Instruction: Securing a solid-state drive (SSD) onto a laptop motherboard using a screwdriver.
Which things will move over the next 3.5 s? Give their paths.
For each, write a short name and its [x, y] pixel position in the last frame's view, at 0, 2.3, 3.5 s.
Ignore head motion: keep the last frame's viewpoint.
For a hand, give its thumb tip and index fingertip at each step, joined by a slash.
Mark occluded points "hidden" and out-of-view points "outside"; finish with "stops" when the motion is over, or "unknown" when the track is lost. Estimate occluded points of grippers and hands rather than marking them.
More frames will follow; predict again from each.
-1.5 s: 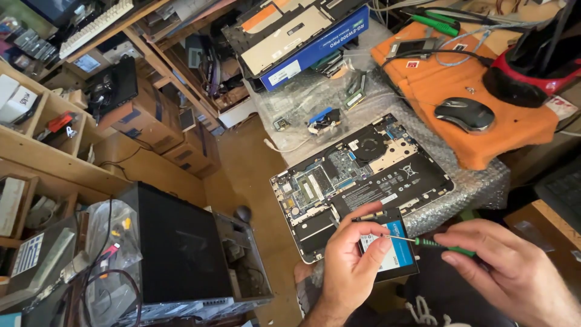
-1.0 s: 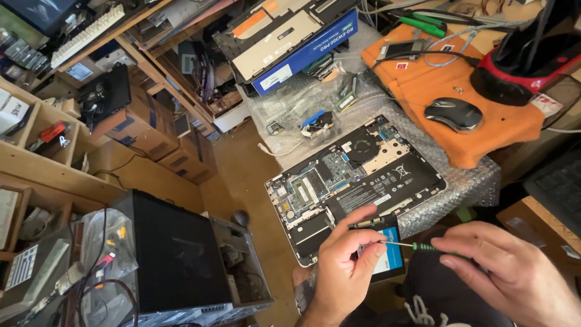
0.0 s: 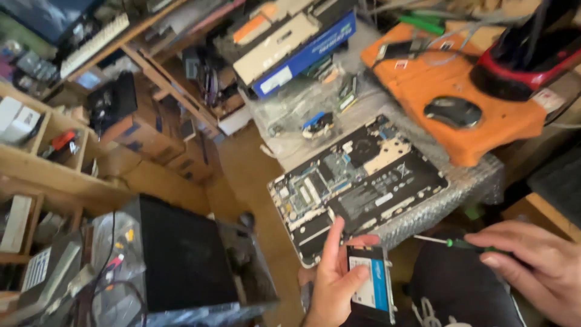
SSD with blue and white label in a metal bracket: [370, 284] [302, 282] [312, 275]
small green and black screwdriver: [459, 243] [414, 215] [371, 253]
left hand: [364, 268]/[343, 223] [318, 288]/[275, 234] [310, 277]/[298, 213]
right hand: [487, 261]/[469, 236] [432, 228]/[415, 212] [392, 264]/[382, 245]

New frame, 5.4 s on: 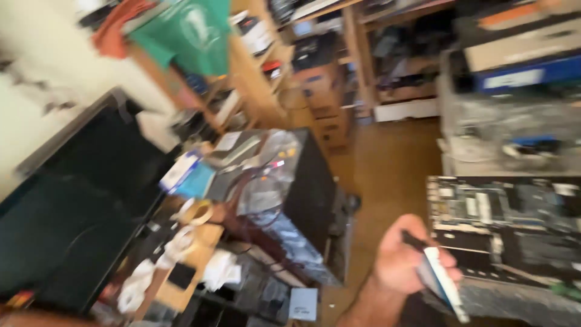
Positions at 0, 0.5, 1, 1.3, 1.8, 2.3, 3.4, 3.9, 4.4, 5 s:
SSD with blue and white label in a metal bracket: [438, 277] [436, 287] [443, 283] [445, 281] [450, 275] [465, 276] [485, 277] [489, 277] [491, 279] [492, 281]
small green and black screwdriver: hidden [528, 304] [533, 300] [533, 297] [536, 294] [560, 297] [568, 300] [573, 300] outside outside
left hand: [416, 257]/[423, 237] [416, 262]/[432, 239] [427, 260]/[438, 234] [431, 261]/[439, 236] [443, 260]/[447, 233] [464, 264]/[472, 237] [487, 257]/[492, 233] [494, 261]/[497, 233] [489, 259]/[500, 230] [496, 262]/[499, 232]

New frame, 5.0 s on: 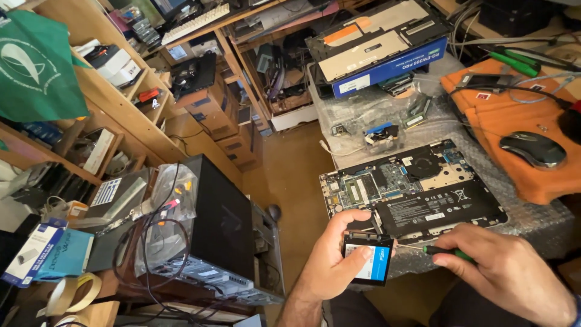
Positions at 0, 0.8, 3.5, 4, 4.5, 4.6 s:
SSD with blue and white label in a metal bracket: [369, 260] [385, 258] hidden [397, 225] [410, 270] [411, 271]
small green and black screwdriver: [434, 250] [441, 219] outside outside [553, 235] [549, 239]
left hand: [367, 244]/[366, 215] [387, 257]/[375, 212] unknown
right hand: [440, 264]/[441, 249] [409, 246]/[405, 222] outside outside [569, 248]/[567, 237] [566, 251]/[564, 240]

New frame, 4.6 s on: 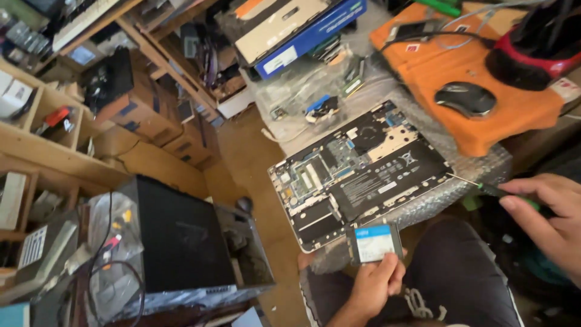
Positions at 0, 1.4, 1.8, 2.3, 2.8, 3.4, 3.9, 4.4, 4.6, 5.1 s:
SSD with blue and white label in a metal bracket: [375, 243] [385, 199] [385, 199] [385, 199] [385, 199] [385, 199] [385, 199] [385, 199] [385, 199] [387, 190]
small green and black screwdriver: [490, 190] [460, 246] [454, 253] [453, 255] [456, 262] [460, 267] [474, 276] [495, 259] [506, 248] [521, 229]
left hand: [394, 252]/[407, 256] [414, 250]/[399, 229] [413, 251]/[403, 242] [410, 253]/[404, 250] [404, 259]/[405, 254] [408, 257]/[411, 258] [384, 243]/[395, 246] [362, 204]/[366, 203] [387, 224]/[382, 207] [411, 221]/[392, 188]
right hand: [506, 200]/[503, 188] [485, 259]/[470, 237] [478, 268]/[464, 244] [477, 269]/[464, 247] [481, 278]/[467, 252] [475, 284]/[465, 261] [492, 286]/[469, 266] [516, 268]/[494, 252] [526, 263]/[509, 243] [541, 245]/[535, 224]

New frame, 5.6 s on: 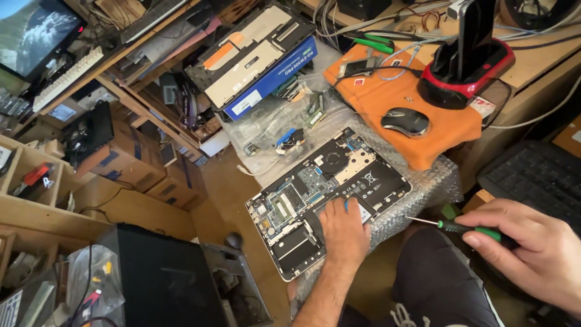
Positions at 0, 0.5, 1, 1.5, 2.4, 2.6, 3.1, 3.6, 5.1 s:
SSD with blue and white label in a metal bracket: [355, 210] [328, 227] [316, 236] [316, 241] [318, 243] [320, 243] [327, 242] [332, 241] [337, 236]
small green and black screwdriver: [450, 226] [421, 242] [387, 252] [384, 252] [386, 249] [390, 247] [398, 241] [402, 241] [406, 246]
left hand: [368, 225]/[353, 201] [347, 248]/[323, 227] [334, 250]/[322, 259] [340, 252]/[325, 256] [342, 248]/[322, 252] [344, 248]/[325, 250] [351, 248]/[332, 248] [355, 247]/[338, 249] [359, 247]/[344, 246]
right hand: [469, 240]/[461, 221] [439, 258]/[433, 233] [402, 267]/[398, 244] [398, 265]/[396, 243] [398, 261]/[398, 242] [406, 266]/[399, 240] [412, 249]/[407, 246] [411, 240]/[417, 261] [394, 248]/[409, 248]

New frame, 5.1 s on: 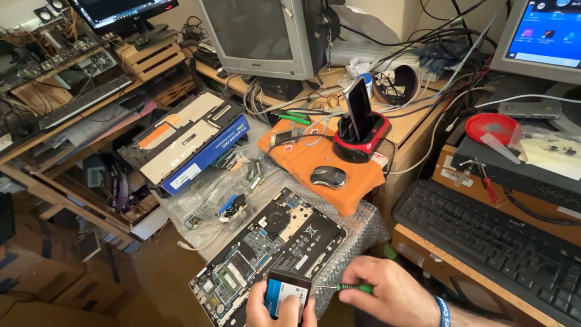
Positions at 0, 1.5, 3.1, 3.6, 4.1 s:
SSD with blue and white label in a metal bracket: [288, 294] [286, 295] hidden hidden [340, 304]
small green and black screwdriver: [347, 287] [343, 289] outside outside hidden
right hand: [338, 292]/[350, 289] [343, 289]/[350, 299] outside outside outside/[493, 311]

